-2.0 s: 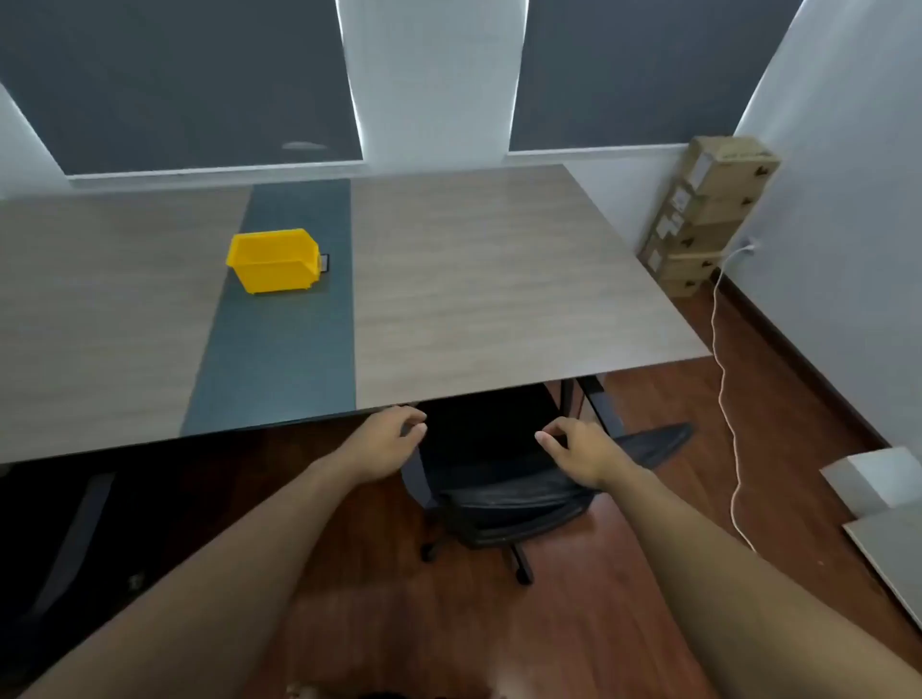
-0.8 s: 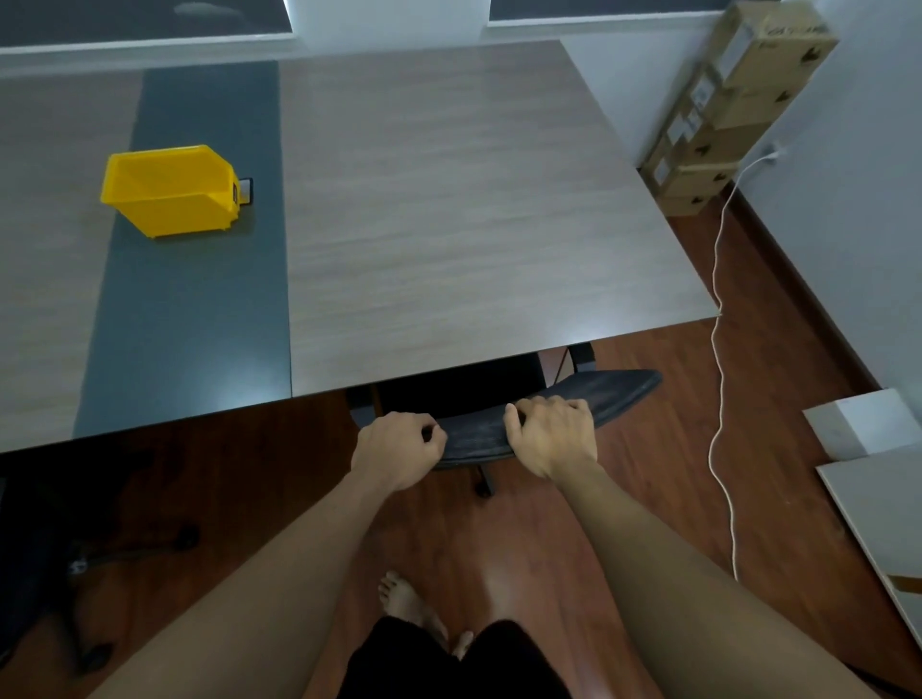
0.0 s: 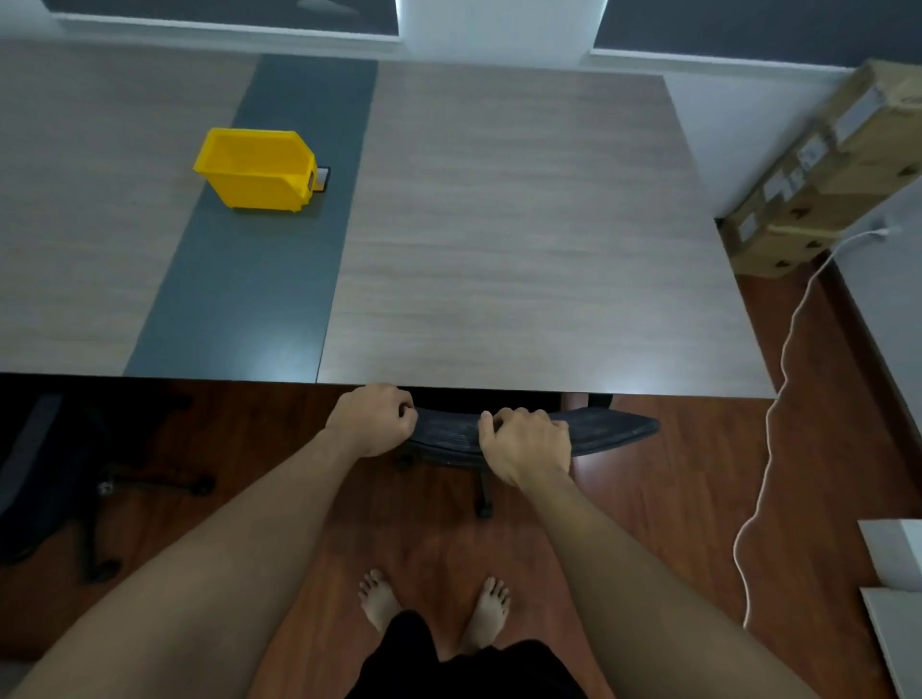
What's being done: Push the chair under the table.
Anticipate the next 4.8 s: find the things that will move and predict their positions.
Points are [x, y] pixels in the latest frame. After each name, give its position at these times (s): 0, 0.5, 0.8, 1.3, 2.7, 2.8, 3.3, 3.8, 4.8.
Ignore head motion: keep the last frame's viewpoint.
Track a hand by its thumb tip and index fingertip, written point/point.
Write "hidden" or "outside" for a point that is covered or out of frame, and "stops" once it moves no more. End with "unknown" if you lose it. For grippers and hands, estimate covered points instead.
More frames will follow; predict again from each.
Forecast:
black office chair: [50, 476] [50, 476] [50, 476] [50, 476] [50, 476] outside outside outside [8, 420]
left hand: [410, 409]/[410, 418] [317, 432]/[299, 421] [168, 497]/[159, 484] outside outside outside outside outside outside
right hand: [487, 412]/[504, 429] [396, 408]/[419, 417] [257, 433]/[296, 414] outside/[17, 494] outside outside outside outside outside

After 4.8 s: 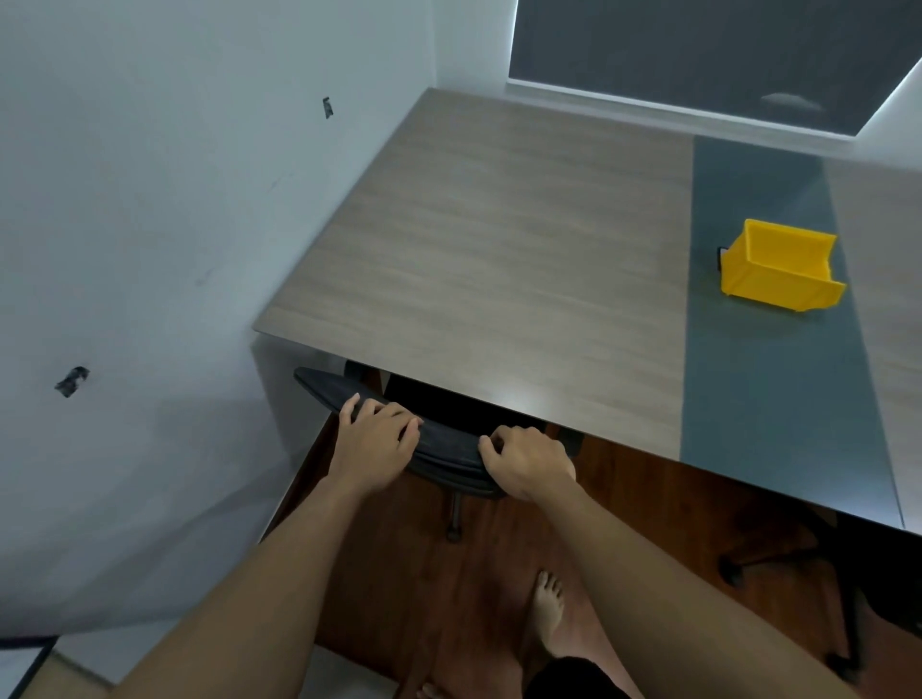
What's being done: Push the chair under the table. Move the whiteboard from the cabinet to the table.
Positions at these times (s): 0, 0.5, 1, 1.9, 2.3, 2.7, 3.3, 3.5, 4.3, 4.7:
black office chair: [444, 440] [452, 435] [466, 433] [428, 429] stops
left hand: [410, 418]/[415, 427] [424, 393]/[431, 405] [450, 399]/[447, 389] [758, 481]/[732, 441] [791, 460]/[766, 429] [762, 450]/[750, 416] [754, 450]/[743, 414] [752, 445]/[743, 409] [749, 424]/[739, 389] [747, 422]/[741, 388]
right hand: [483, 434]/[497, 446] [497, 403]/[514, 425] [530, 405]/[550, 429] outside/[913, 528] [877, 492]/[880, 472] [817, 469]/[835, 445] [806, 469]/[834, 440] [805, 463]/[832, 434] [795, 442]/[825, 414] [796, 441]/[829, 411]

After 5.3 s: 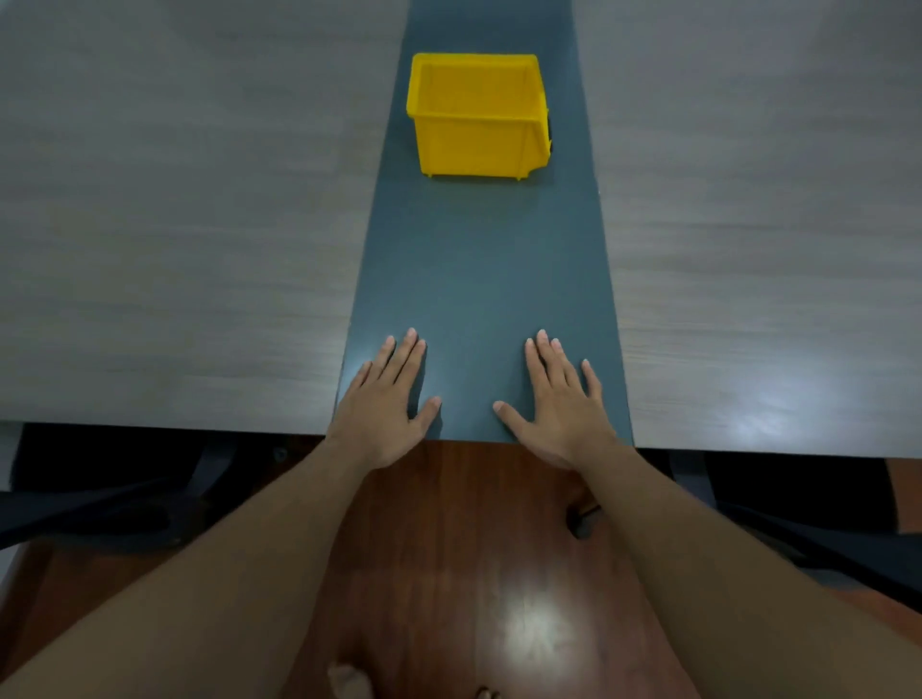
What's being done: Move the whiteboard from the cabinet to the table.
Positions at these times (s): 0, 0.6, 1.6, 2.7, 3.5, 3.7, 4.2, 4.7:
left hand: [436, 393]/[416, 337] [304, 545]/[252, 398] unknown
right hand: [502, 395]/[537, 337] [431, 530]/[499, 386] unknown

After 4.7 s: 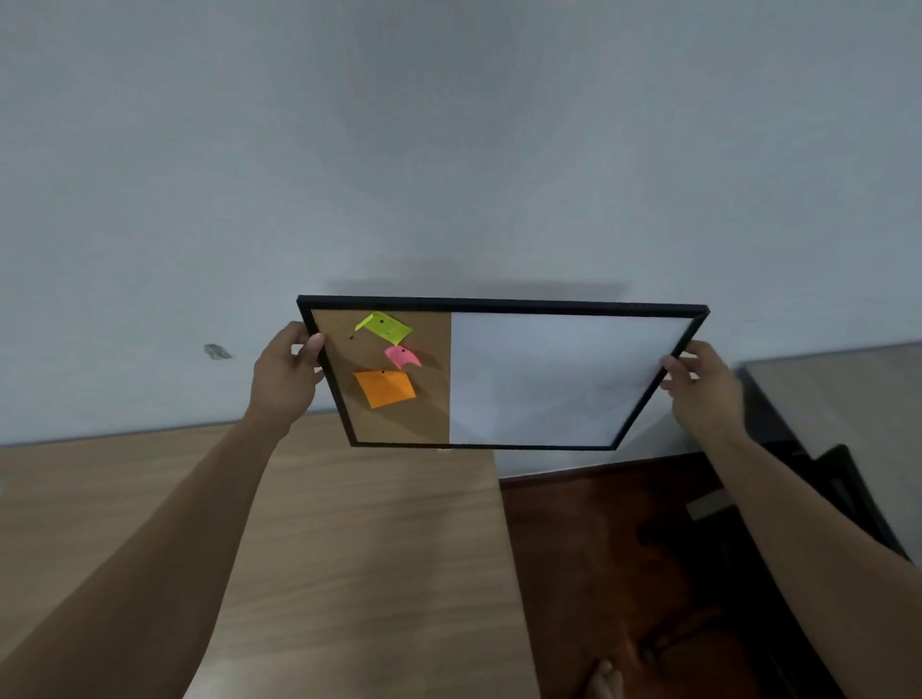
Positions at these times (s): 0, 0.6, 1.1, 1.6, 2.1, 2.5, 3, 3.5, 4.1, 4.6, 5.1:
black-framed whiteboard with cork panel: [493, 378] [663, 345] [750, 360] [780, 363] [774, 349] [757, 343] [761, 340] [769, 336] [839, 324] [873, 318] [874, 319]
left hand: [323, 333]/[320, 353] [562, 300]/[561, 315] [687, 293]/[680, 298] [720, 296]/[706, 300] [722, 297]/[698, 306] [709, 311]/[687, 313] [717, 326]/[688, 316] [715, 325]/[700, 324] [778, 318]/[783, 314] [810, 312]/[817, 308] [826, 310]/[799, 313]
right hand: [669, 360]/[670, 354] outside outside outside outside [916, 299]/[914, 283] [850, 309]/[869, 308] [825, 308]/[872, 309] [886, 297]/outside [912, 293]/outside [917, 296]/outside

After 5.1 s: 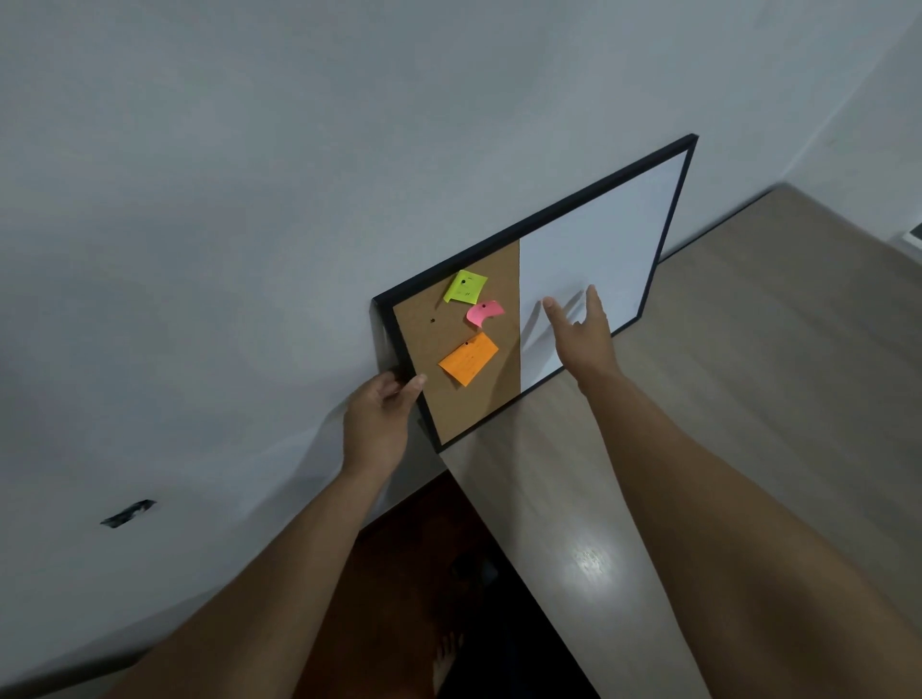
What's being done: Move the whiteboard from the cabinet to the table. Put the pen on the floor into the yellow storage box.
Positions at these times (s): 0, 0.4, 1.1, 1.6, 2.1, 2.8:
black-framed whiteboard with cork panel: [547, 300] [545, 301] [536, 324] [536, 324] [536, 324] hidden
left hand: [422, 379]/[408, 376] [448, 431]/[421, 429] [704, 652]/[675, 597] outside unknown
right hand: [548, 296]/[592, 287] [575, 349]/[616, 338] outside outside unknown

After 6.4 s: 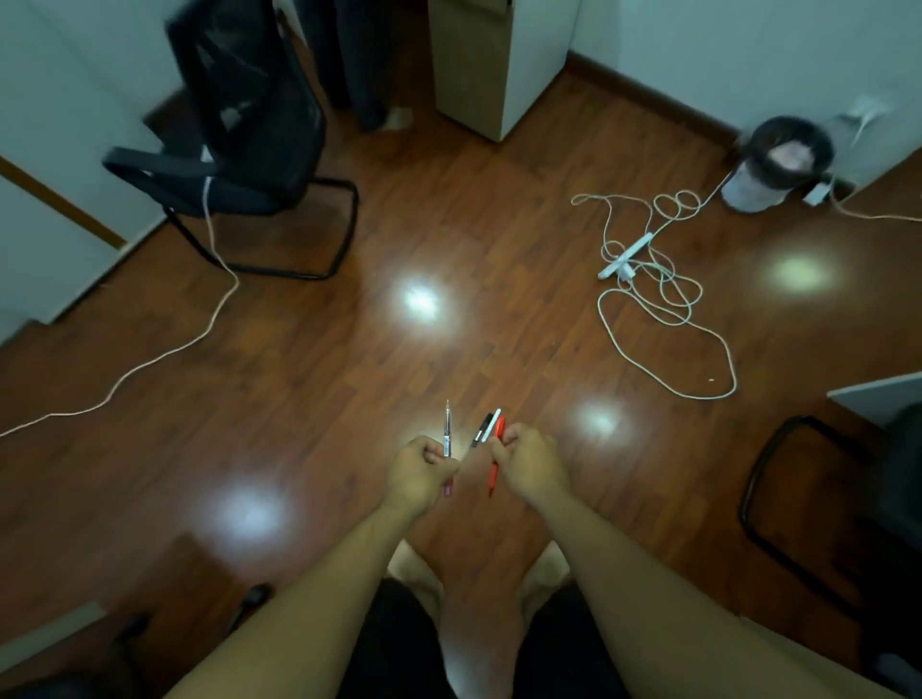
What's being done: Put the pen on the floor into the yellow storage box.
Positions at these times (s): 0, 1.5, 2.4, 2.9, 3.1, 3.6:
pink and clear pen: [447, 448] outside hidden hidden hidden hidden
red pen: [496, 455] outside outside hidden hidden hidden
left hand: [451, 476]/[442, 471] outside unknown
right hand: [493, 443]/[506, 462] outside unknown

